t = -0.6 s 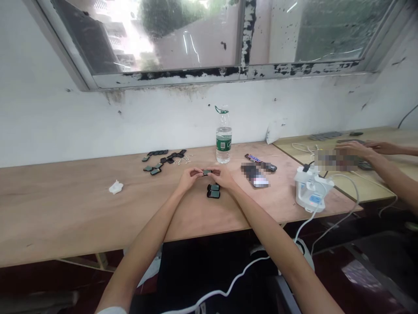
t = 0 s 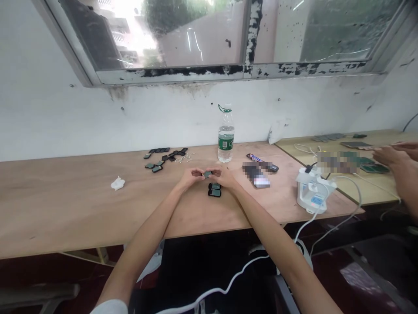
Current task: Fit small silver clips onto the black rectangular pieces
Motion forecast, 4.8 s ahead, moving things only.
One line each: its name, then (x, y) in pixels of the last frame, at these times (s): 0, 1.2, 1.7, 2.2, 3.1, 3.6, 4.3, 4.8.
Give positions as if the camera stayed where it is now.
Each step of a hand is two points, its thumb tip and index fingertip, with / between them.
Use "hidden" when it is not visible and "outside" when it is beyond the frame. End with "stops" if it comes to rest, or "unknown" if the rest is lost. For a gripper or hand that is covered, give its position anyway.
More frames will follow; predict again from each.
black rectangular piece: (215, 187) (212, 184) (215, 177) (213, 175) (213, 174) (211, 175) (208, 175) (206, 176)
left hand: (207, 177)/(204, 173) (200, 182)/(200, 182) (198, 183)/(198, 182) (200, 185)/(198, 185) (202, 174)/(201, 172) (206, 174)/(207, 174) (206, 178)/(207, 173) (207, 179)/(204, 175)
right hand: (209, 176)/(205, 171) (217, 185)/(210, 185) (213, 182)/(210, 179) (213, 177)/(210, 174) (214, 176)/(210, 173) (211, 177)/(206, 174) (209, 178)/(205, 174) (207, 180)/(204, 176)

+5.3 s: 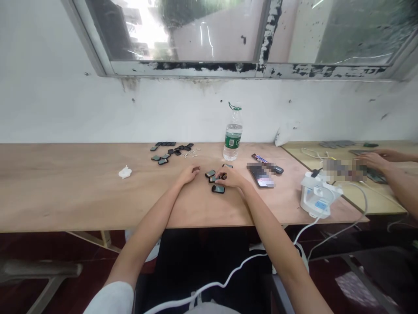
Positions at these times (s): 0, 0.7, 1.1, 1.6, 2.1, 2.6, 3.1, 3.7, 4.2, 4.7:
black rectangular piece: (218, 189) (216, 189) (222, 179) (218, 171) (217, 170) (214, 171) (212, 171) (208, 167) (196, 164) (196, 165)
left hand: (201, 170)/(202, 168) (205, 177)/(202, 176) (204, 171)/(203, 169) (211, 170)/(212, 169) (211, 169)/(212, 170) (212, 173)/(211, 168) (211, 175)/(209, 169) (209, 170)/(206, 166) (198, 163)/(194, 161) (198, 166)/(195, 163)

